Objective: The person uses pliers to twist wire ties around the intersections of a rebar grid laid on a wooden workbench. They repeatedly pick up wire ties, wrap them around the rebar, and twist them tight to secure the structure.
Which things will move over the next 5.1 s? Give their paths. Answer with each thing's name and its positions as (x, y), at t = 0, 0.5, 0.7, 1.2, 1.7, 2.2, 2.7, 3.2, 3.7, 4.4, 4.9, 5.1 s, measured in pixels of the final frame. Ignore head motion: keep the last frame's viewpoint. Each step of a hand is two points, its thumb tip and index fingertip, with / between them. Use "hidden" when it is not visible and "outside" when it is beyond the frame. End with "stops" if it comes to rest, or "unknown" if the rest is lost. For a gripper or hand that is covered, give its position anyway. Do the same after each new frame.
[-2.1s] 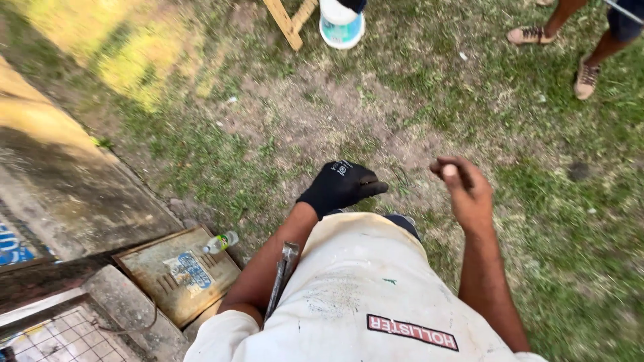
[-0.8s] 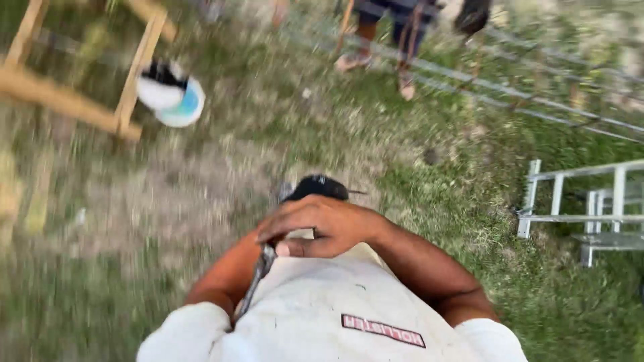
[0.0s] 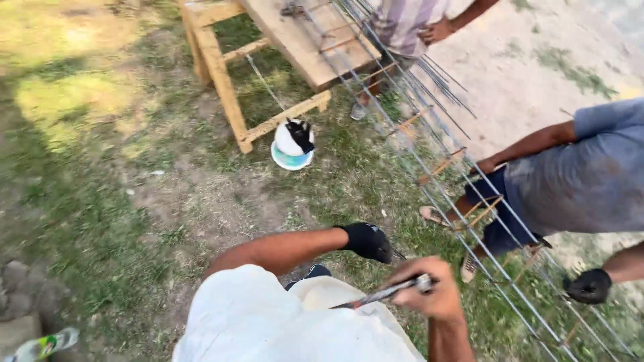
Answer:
long metal pliers with black and orange handles: (384, 294) outside outside outside outside outside outside outside outside outside outside outside
thin dark tie wire: (399, 254) hidden hidden hidden outside outside hidden hidden hidden hidden hidden hidden
left hand: (389, 261)/(387, 259) (263, 316)/(261, 311) outside (213, 333)/(224, 325) outside outside outside outside outside outside outside outside
right hand: (398, 298)/(394, 284) (521, 347)/(538, 352) unknown

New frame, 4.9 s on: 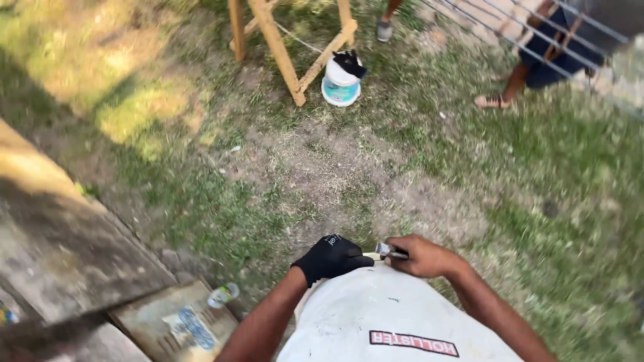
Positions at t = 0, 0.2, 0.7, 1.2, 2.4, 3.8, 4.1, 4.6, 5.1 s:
long metal pliers with black and orange handles: (399, 253) (396, 252) (441, 281) (480, 250) (439, 109) (395, 55) (369, 34) (384, 32) (425, 68)
left hand: (369, 263)/(352, 264) (359, 259)/(350, 259) (395, 258)/(387, 252) (446, 215)/(433, 210) (430, 94)/(417, 91) (363, 51)/(365, 58) (344, 26)/(351, 33) (371, 7)/(373, 12) outside
right hand: (391, 261)/(390, 261) (393, 263)/(391, 258) (429, 285)/(430, 288) (472, 251)/(465, 237) (431, 108)/(431, 98) (388, 62)/(383, 47) (362, 37)/(362, 23) (376, 29)/(380, 19) (429, 60)/(435, 59)

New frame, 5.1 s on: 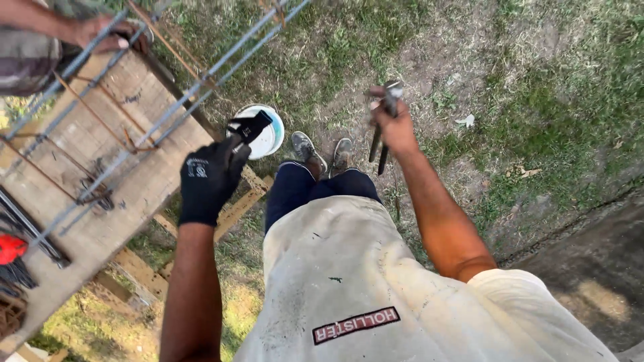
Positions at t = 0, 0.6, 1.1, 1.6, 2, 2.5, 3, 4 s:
long metal pliers with black and orange handles: (385, 119) (379, 3) outside outside (363, 1) (362, 24) (384, 13) outside
left hand: (253, 151)/(242, 143) outside outside outside outside (317, 34)/(331, 23) outside outside
right hand: (372, 108)/(370, 95) outside outside outside outside (350, 8)/(350, 11) outside outside

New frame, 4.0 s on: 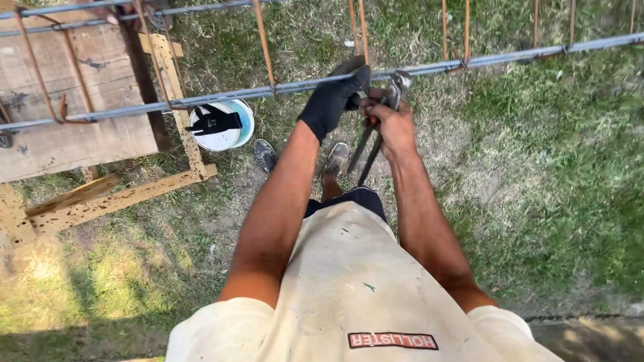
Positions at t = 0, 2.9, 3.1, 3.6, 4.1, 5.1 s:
long metal pliers with black and orange handles: (382, 121) (399, 121) (392, 93) (400, 94) (403, 166) (371, 144)
thin dark tie wire: (362, 99) (356, 125) hidden hidden hidden (361, 100)
left hand: (368, 72)/(367, 61) (362, 85)/(361, 96) (361, 81)/(365, 92) (364, 76)/(363, 102) (366, 75)/(366, 95) (373, 80)/(372, 98)
right hand: (371, 108)/(370, 99) (365, 93)/(380, 92) (364, 96)/(379, 89) (365, 87)/(392, 69) (390, 183)/(391, 181) (359, 153)/(358, 159)

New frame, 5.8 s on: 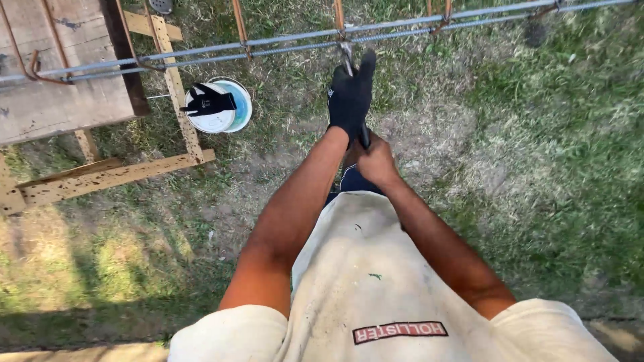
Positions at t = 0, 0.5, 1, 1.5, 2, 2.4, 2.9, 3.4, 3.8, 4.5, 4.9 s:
long metal pliers with black and orange handles: (355, 96) (359, 101) (346, 93) (351, 108) (355, 108) (364, 95) (357, 104) (360, 116) (378, 110) (343, 267) (291, 349)
left hand: (371, 55)/(363, 83) (371, 62)/(363, 77) (359, 70)/(356, 82) (362, 73)/(366, 93) (352, 96)/(373, 94) (368, 79)/(375, 92) (349, 68)/(366, 60) (352, 83)/(350, 74) (349, 54)/(349, 64) (210, 302)/(219, 268) outside
right hand: (355, 141)/(358, 146) (357, 129)/(352, 139) (340, 125)/(338, 121) (344, 150)/(344, 145) (361, 152)/(344, 158) (358, 161)/(375, 138) (369, 155)/(348, 162) (357, 157)/(356, 132) (375, 129)/(358, 130) (325, 276)/(312, 260) (277, 358)/(268, 353)

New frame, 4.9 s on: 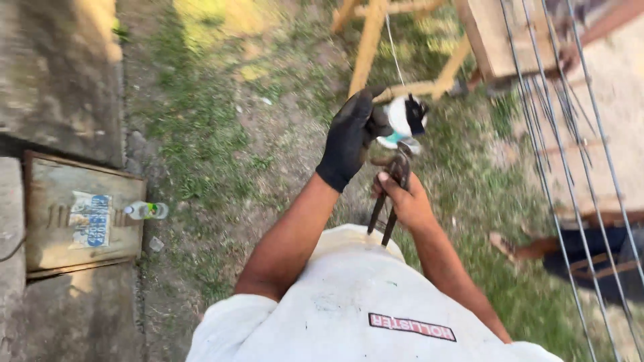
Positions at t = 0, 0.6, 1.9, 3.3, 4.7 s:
long metal pliers with black and orange handles: (392, 189) (384, 183) (442, 137) (495, 113) (502, 105)
left hand: (365, 96)/(378, 90) (320, 121)/(326, 110) (412, 54)/(411, 70) (541, 90)/(542, 93) (510, 92)/(524, 85)
right hand: (383, 176)/(377, 167) (372, 186)/(361, 180) (430, 139)/(434, 113) (500, 102)/(510, 102) (516, 92)/(509, 98)

